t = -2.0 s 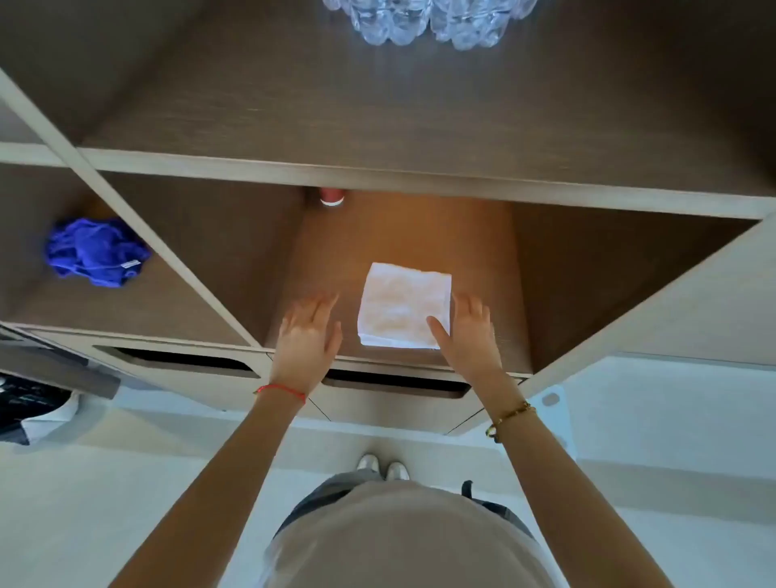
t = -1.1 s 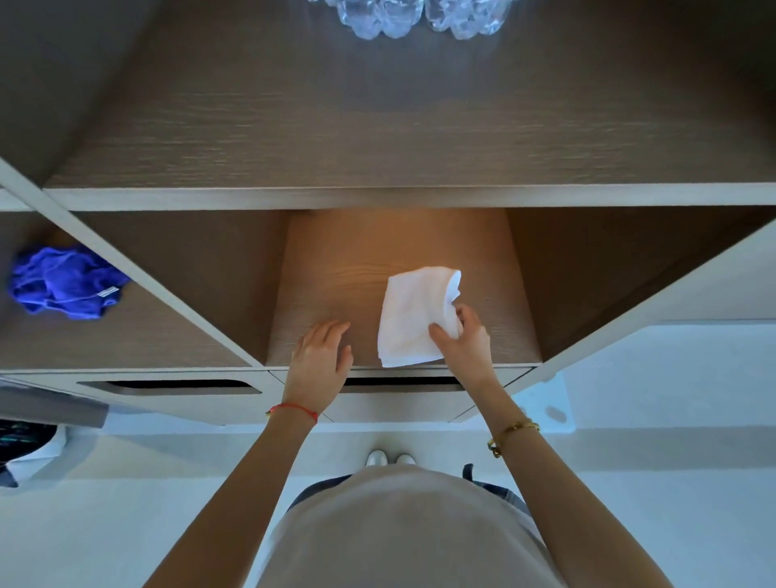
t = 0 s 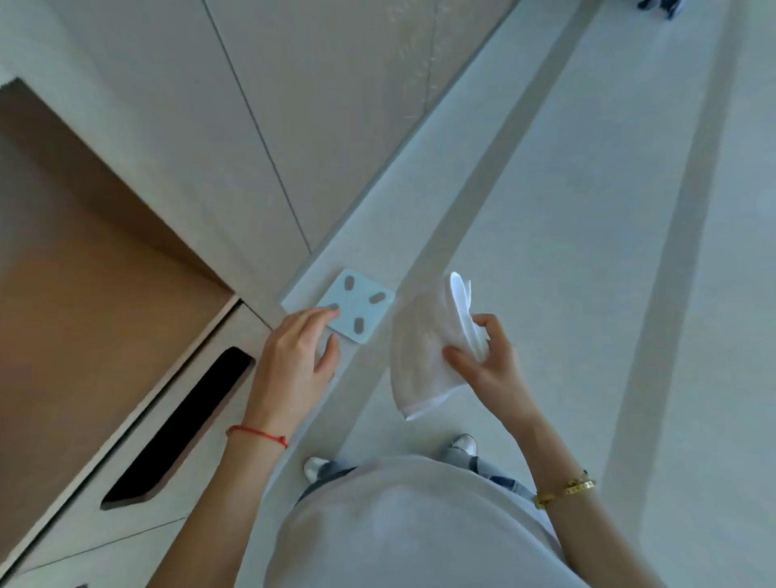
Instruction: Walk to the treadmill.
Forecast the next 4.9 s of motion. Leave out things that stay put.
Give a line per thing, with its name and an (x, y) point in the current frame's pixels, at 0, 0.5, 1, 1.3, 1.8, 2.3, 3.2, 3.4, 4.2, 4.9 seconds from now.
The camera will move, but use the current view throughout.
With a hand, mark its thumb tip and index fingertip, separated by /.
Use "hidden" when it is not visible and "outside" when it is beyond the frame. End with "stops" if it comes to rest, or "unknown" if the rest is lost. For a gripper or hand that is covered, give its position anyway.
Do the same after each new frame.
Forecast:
white folded towel: (434, 343) (727, 358) outside outside outside outside outside outside outside outside
left hand: (331, 339)/(336, 313) (603, 304)/(613, 289) outside outside outside outside outside outside outside outside
right hand: (447, 352)/(461, 329) (726, 375)/(750, 363) outside outside outside outside outside outside outside outside

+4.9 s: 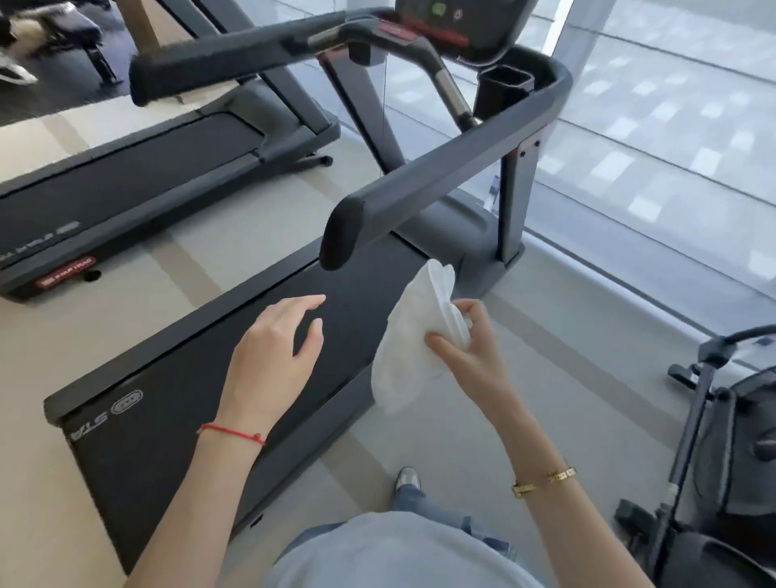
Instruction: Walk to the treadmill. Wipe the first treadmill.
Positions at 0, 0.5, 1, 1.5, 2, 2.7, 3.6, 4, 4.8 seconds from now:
white folded towel: (416, 332) (433, 184) (413, 174) (450, 157) (410, 178) (386, 195) (431, 169) (478, 141) (500, 125)
left hand: (315, 322)/(321, 300) (336, 220)/(333, 204) (346, 200)/(348, 196) (345, 199)/(343, 199) (333, 222)/(325, 214) (334, 233)/(325, 215) (374, 178)/(374, 183) (421, 144)/(419, 163) (423, 138)/(420, 165)
right hand: (429, 336)/(443, 316) (448, 160)/(448, 138) (408, 145)/(401, 137) (426, 140)/(435, 157) (377, 163)/(395, 180) (350, 179)/(364, 196) (411, 156)/(404, 163) (460, 124)/(457, 139) (483, 110)/(484, 127)

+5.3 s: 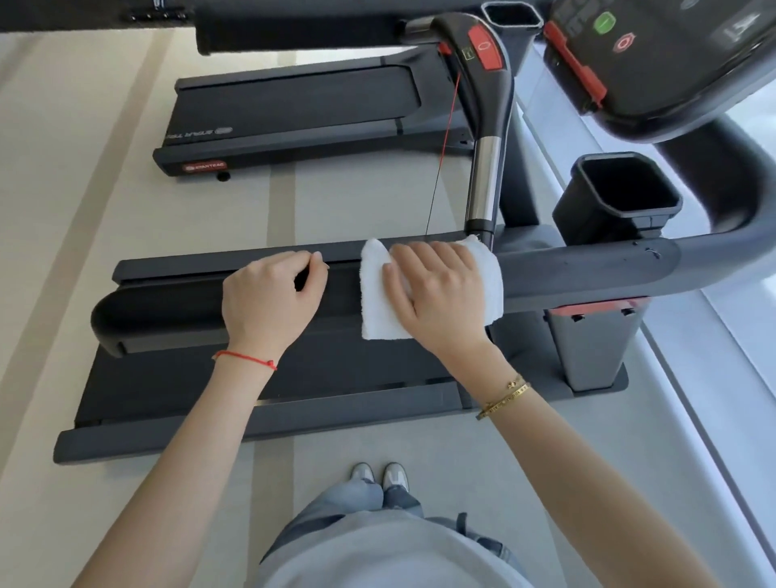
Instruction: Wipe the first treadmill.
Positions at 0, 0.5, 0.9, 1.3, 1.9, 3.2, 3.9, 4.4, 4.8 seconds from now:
white folded towel: (432, 289) (510, 281) (549, 276) (572, 274) (561, 274) (609, 264) (424, 281) (358, 291) (339, 290)
left hand: (309, 248)/(305, 279) (407, 256)/(415, 256) (463, 241)/(462, 253) (458, 238)/(447, 280) (455, 239)/(448, 283) (472, 243)/(458, 265) (289, 253)/(288, 282) (261, 256)/(254, 298) (184, 254)/(195, 287)
right hand: (402, 253)/(407, 268) (488, 256)/(486, 249) (527, 247)/(520, 246) (549, 236)/(545, 259) (539, 234)/(543, 266) (585, 234)/(586, 260) (385, 241)/(406, 273) (320, 255)/(334, 284) (292, 247)/(313, 275)

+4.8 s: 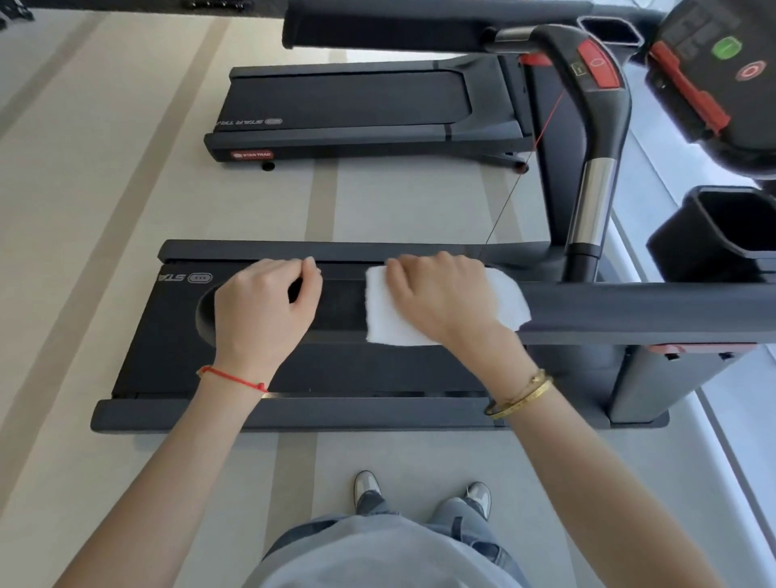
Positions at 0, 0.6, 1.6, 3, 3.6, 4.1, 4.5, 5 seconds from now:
white folded towel: (445, 306) (375, 307) (310, 291) (308, 310) (372, 315) (420, 321) (372, 321) (388, 318)
left hand: (300, 255)/(299, 287) (259, 257)/(277, 281) (226, 269)/(248, 274) (225, 278)/(228, 307) (227, 275)/(225, 303) (225, 278)/(224, 305) (227, 279)/(226, 305) (244, 279)/(260, 284)
right hand: (401, 257)/(420, 288) (339, 262)/(355, 295) (268, 273)/(294, 288) (266, 305)/(294, 267) (336, 308)/(367, 268) (393, 311)/(431, 278) (339, 315)/(367, 275) (360, 307)/(381, 270)

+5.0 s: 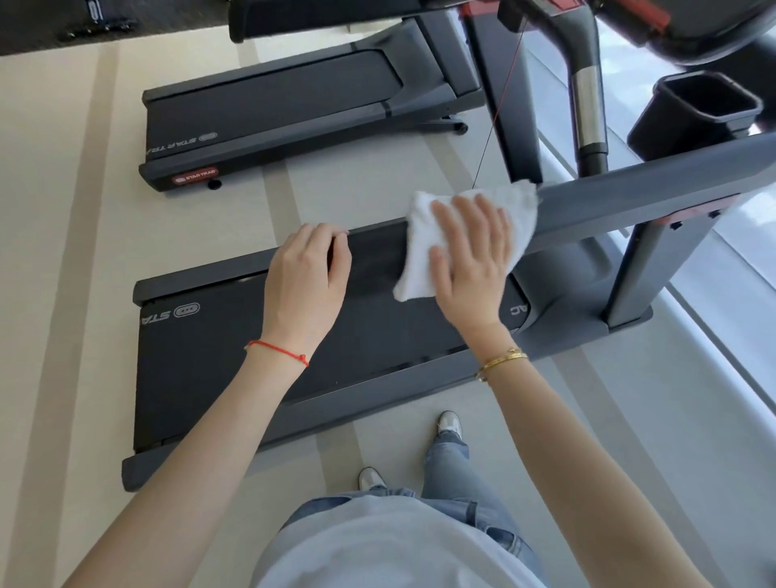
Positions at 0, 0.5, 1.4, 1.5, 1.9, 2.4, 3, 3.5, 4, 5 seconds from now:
white folded towel: (467, 239) (537, 218) (543, 221) (562, 215) (583, 210) (629, 198) (612, 201) (687, 181) (752, 165) outside
left hand: (334, 235)/(340, 242) (429, 203)/(423, 211) (462, 195)/(466, 226) (464, 194)/(462, 228) (471, 189)/(462, 224) (503, 181)/(501, 216) (503, 183)/(499, 216) (558, 174)/(541, 199) (677, 143)/(661, 142) (678, 86)/(649, 83)
right hand: (441, 234)/(446, 200) (516, 213)/(515, 182) (504, 234)/(505, 191) (530, 230)/(535, 186) (556, 216)/(554, 178) (600, 201)/(599, 165) (587, 201)/(580, 170) (672, 176)/(667, 150) (745, 157)/(735, 134) outside

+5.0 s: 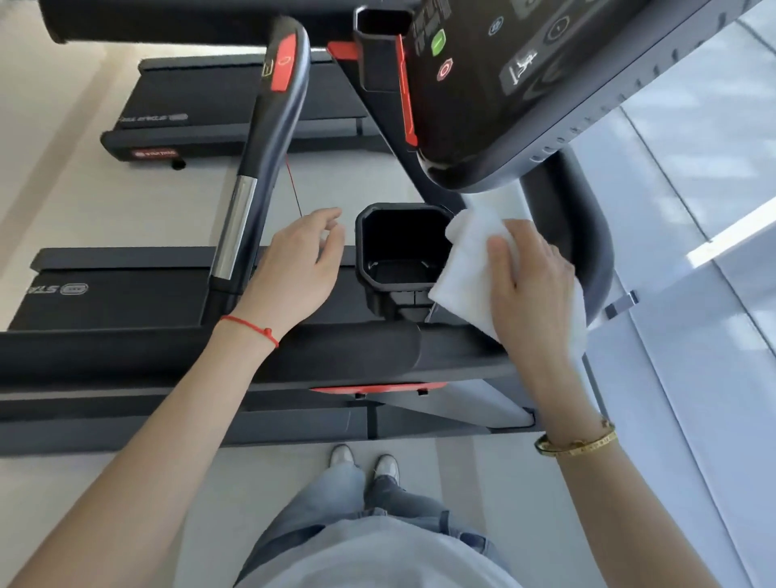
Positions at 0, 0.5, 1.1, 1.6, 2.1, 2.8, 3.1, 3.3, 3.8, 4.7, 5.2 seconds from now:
white folded towel: (503, 285) (474, 270) (463, 250) (467, 253) (468, 309) (464, 310) (476, 304) (471, 275) (459, 259) (450, 250) (448, 250)
left hand: (339, 226)/(339, 207) (351, 229)/(365, 211) (355, 234)/(364, 212) (360, 236)/(366, 215) (350, 238)/(363, 214) (343, 240)/(357, 218) (351, 233)/(364, 214) (356, 235)/(368, 210) (359, 234)/(369, 215) (358, 234)/(363, 234) (359, 236)/(365, 241)
right hand: (508, 238)/(501, 234) (463, 240)/(466, 249) (454, 217)/(453, 229) (459, 223)/(467, 244) (459, 291)/(449, 257) (428, 300)/(410, 267) (470, 277)/(458, 248) (463, 237)/(463, 264) (448, 232)/(464, 251) (446, 227)/(445, 204) (448, 225)/(443, 222)

